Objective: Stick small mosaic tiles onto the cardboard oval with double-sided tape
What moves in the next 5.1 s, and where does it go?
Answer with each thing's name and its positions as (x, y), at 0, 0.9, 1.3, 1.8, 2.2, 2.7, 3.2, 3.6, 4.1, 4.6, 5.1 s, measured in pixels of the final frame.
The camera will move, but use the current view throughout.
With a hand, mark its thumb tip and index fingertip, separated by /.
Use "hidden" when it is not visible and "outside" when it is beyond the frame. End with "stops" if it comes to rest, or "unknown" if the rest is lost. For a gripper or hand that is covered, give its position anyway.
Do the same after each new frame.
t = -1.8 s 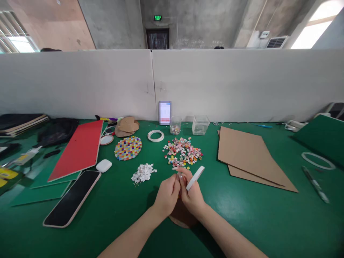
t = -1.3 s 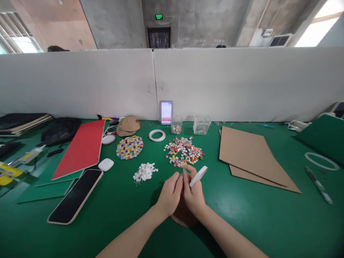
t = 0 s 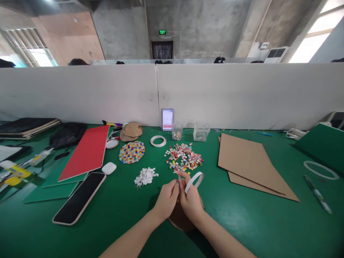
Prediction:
white double-sided tape roll: (194, 182) (187, 179) (189, 179) (195, 178) (197, 181) (197, 182) (198, 183) (197, 182) (196, 181) (195, 181) (203, 168)
left hand: (179, 182)/(180, 192) (177, 179)/(172, 192) (177, 179)/(174, 192) (179, 186)/(178, 195) (180, 188)/(178, 196) (178, 184)/(177, 197) (180, 186)/(177, 195) (179, 185)/(177, 196) (179, 186)/(174, 195) (179, 185)/(175, 194) (159, 163)/(159, 175)
right hand: (180, 182)/(175, 170) (177, 176)/(181, 195) (178, 177)/(180, 195) (182, 177)/(186, 195) (184, 180)/(183, 196) (183, 183)/(182, 198) (182, 185)/(183, 198) (182, 183)/(182, 197) (182, 182)/(183, 195) (180, 180)/(182, 195) (188, 166)/(193, 182)

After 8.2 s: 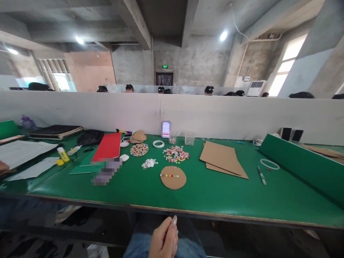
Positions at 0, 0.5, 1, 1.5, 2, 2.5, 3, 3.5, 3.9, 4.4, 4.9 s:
white double-sided tape roll: hidden hidden (211, 224) (216, 222) (215, 222) (211, 223) (209, 224) (208, 223) (206, 222) stops

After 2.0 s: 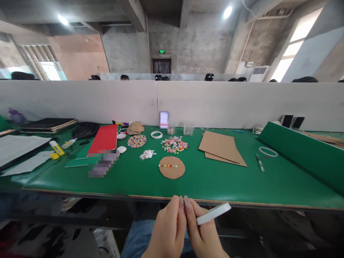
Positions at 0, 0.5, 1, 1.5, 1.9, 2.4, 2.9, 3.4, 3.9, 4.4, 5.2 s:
white double-sided tape roll: (214, 214) (210, 215) (208, 215) (207, 214) (205, 213) (203, 213) (204, 212) (208, 213) (209, 214) (210, 213) (212, 214)
left hand: (181, 208)/(188, 211) (179, 211)/(182, 206) (179, 209)/(187, 206) (176, 209)/(178, 200) (175, 208)/(174, 199) (176, 208)/(182, 211) (173, 207)/(175, 202) (182, 208)/(182, 224) (182, 210)/(184, 224) (183, 211)/(186, 225) (183, 212)/(188, 225)
right hand: (186, 211)/(172, 205) (185, 214)/(172, 201) (182, 212)/(172, 220) (181, 207)/(170, 212) (178, 207)/(171, 219) (177, 211)/(169, 221) (181, 212)/(174, 201) (185, 213)/(182, 201) (185, 210)/(176, 202) (185, 209)/(175, 201) (187, 211)/(186, 199)

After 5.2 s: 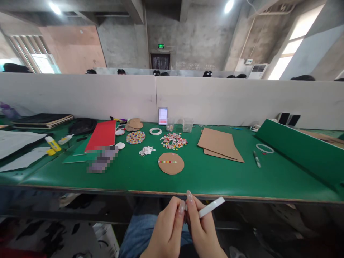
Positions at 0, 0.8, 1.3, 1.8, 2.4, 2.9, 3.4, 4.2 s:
left hand: (184, 206)/(188, 218) (183, 209)/(187, 220) (185, 208)/(189, 217) (183, 207)/(188, 219) (183, 208)/(190, 218) (183, 206)/(187, 219) (182, 208)/(188, 219) (183, 198)/(187, 209)
right hand: (187, 205)/(185, 194) (187, 205)/(184, 195) (188, 204)/(184, 193) (187, 207)/(180, 196) (186, 207)/(182, 195) (186, 208)/(179, 196) (187, 206)/(174, 204) (187, 200)/(177, 191)

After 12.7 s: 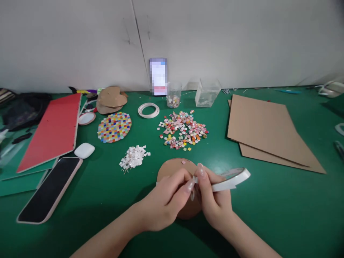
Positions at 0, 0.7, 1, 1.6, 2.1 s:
white double-sided tape roll: (230, 179) (223, 190) (225, 195) (225, 194) (221, 189)
small mosaic tile: (195, 179) hidden hidden (189, 186) (187, 182)
left hand: (191, 181)/(187, 196) (187, 175)/(182, 192) (186, 178)/(181, 193) (185, 175)/(180, 195) (184, 172)/(184, 190)
right hand: (197, 170)/(202, 191) (189, 177)/(187, 194) (186, 181)/(186, 196) (189, 182)/(190, 198) (191, 177)/(189, 197)

